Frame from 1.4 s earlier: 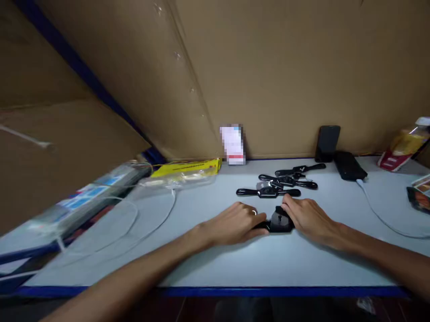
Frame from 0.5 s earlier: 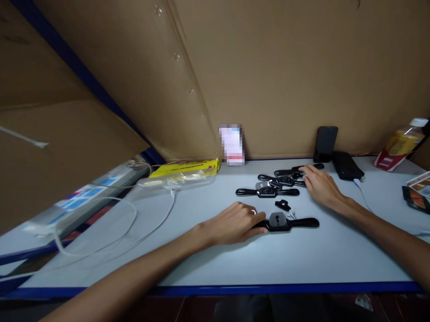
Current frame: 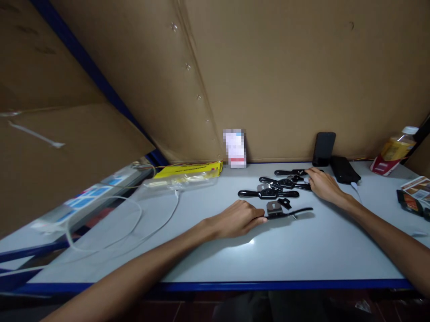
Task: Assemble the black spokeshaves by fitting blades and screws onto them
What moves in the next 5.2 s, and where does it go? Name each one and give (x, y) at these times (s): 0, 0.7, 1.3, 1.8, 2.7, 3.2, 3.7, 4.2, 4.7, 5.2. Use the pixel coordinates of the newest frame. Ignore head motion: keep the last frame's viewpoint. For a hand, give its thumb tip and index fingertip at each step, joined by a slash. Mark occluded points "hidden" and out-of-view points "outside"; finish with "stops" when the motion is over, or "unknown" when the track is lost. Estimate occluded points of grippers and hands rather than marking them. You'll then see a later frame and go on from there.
black spokeshave: (276, 215) (271, 211) (270, 209) (271, 208) (265, 191) stops
black spokeshave: (299, 173) (304, 175) (304, 178) (307, 176) (284, 219) (283, 217) (276, 209) (275, 215) (275, 220) (276, 220)
left hand: (267, 219)/(253, 227) (260, 214)/(250, 216) (259, 212)/(250, 214) (258, 211)/(249, 214) (253, 197)/(247, 199) (251, 195)/(245, 195) (266, 217)/(267, 214) (267, 221)/(258, 221) (272, 249)/(256, 244) (265, 227)/(257, 224)
right hand: (311, 178)/(305, 174) (315, 179)/(314, 179) (314, 180)/(316, 182) (316, 179)/(318, 183) (296, 214)/(304, 220) (296, 212)/(298, 216) (284, 211)/(282, 215) (280, 218)/(281, 223) (285, 220)/(278, 223) (286, 220)/(280, 225)

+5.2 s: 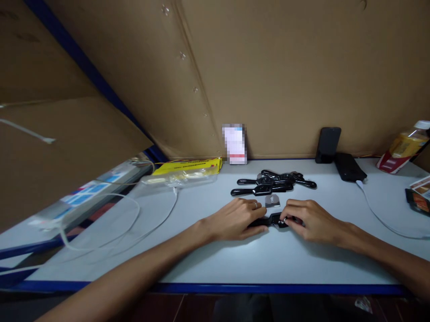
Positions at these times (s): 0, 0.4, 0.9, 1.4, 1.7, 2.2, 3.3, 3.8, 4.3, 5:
black spokeshave: (277, 220) (276, 221) (276, 222) (280, 229) (278, 229) stops
left hand: (266, 226)/(257, 223) (268, 225)/(259, 225) (267, 231)/(255, 231) (270, 231)/(265, 221) (271, 233)/(259, 229) (273, 237)/(259, 230) (272, 240)/(260, 225) (270, 236)/(257, 224) stops
right hand: (287, 219)/(281, 224) (286, 223)/(277, 230) (281, 227)/(282, 228) (286, 221)/(286, 225) (284, 220)/(283, 226) (280, 223)/(279, 230) (289, 221)/(280, 230) (288, 224)/(278, 233) (289, 223)/(277, 232) (285, 222)/(273, 231)

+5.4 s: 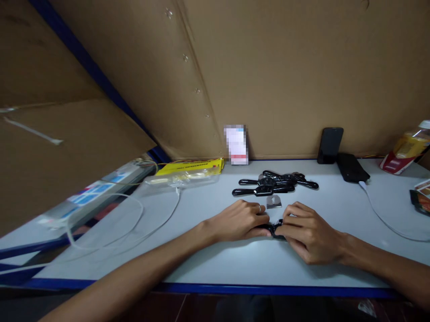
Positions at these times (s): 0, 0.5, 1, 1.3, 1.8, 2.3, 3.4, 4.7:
right hand: (286, 232)/(277, 236) (286, 230)/(277, 234) (285, 232)/(275, 234) (287, 221)/(278, 225) (282, 234)/(274, 235) (282, 229)/(279, 234) (279, 231)/(274, 233) (283, 220)/(279, 220)

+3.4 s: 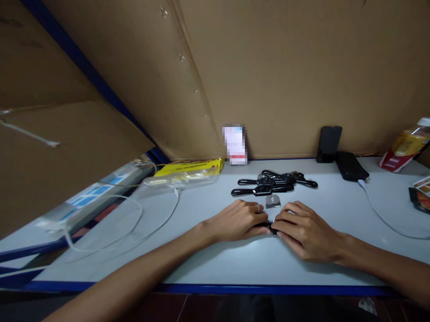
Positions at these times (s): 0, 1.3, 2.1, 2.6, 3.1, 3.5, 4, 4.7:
right hand: (278, 231)/(274, 233) (282, 219)/(278, 219) (282, 219)/(277, 216) (281, 223)/(279, 228) (286, 218)/(276, 223) (280, 221)/(280, 218) (283, 221)/(274, 221) (280, 216)/(283, 216)

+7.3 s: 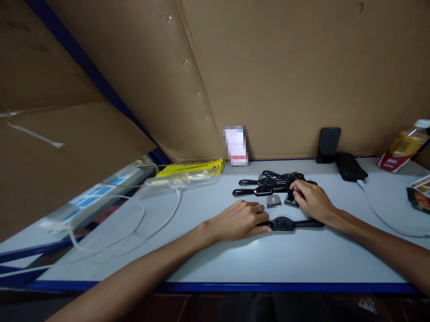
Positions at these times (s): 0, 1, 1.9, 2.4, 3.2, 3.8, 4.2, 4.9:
black spokeshave: (282, 224) (282, 225) (282, 224) (273, 209) (273, 209) (274, 205) (273, 202) (277, 194)
black spokeshave: (296, 177) (293, 179) (292, 181) (292, 182) (286, 185) (284, 189) (279, 189) (280, 185)
left hand: (272, 229)/(259, 226) (271, 230)/(258, 226) (271, 228)/(258, 224) (262, 211)/(252, 211) (263, 211)/(252, 212) (263, 207)/(252, 208) (261, 200)/(262, 184) (256, 197)/(256, 190)
right hand: (296, 192)/(290, 190) (291, 195)/(290, 175) (293, 190)/(289, 176) (295, 190)/(292, 177) (296, 191)/(288, 184) (298, 193)/(288, 186) (285, 204)/(278, 187) (289, 196)/(281, 183)

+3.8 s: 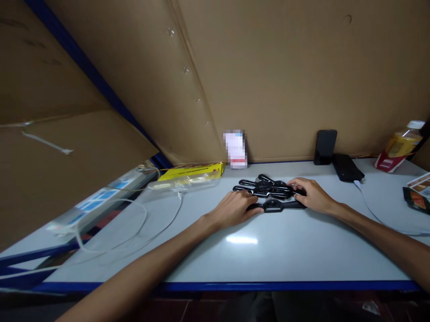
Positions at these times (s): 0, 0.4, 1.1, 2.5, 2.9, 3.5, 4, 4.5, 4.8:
black spokeshave: (273, 207) (271, 203) (276, 195) (271, 220) (261, 203) (268, 217) (279, 220) (282, 224) (282, 226)
slotted steel blade: (272, 203) (272, 203) (272, 203) (272, 203) (279, 202) (287, 202) (289, 201) (280, 216) (281, 220)
left hand: (262, 209)/(251, 210) (260, 202)/(261, 186) (255, 199)/(255, 192) (268, 227)/(248, 224) (259, 209)/(244, 211) (265, 224)/(248, 223) (267, 225)/(263, 220) (269, 227)/(263, 224) (269, 228)/(263, 225)
right hand: (297, 195)/(286, 187) (283, 205)/(277, 188) (288, 197)/(280, 185) (293, 188)/(286, 178) (294, 183)/(287, 175) (286, 205)/(287, 200) (291, 201)/(287, 199) (280, 210)/(282, 215) (281, 214)/(283, 221)

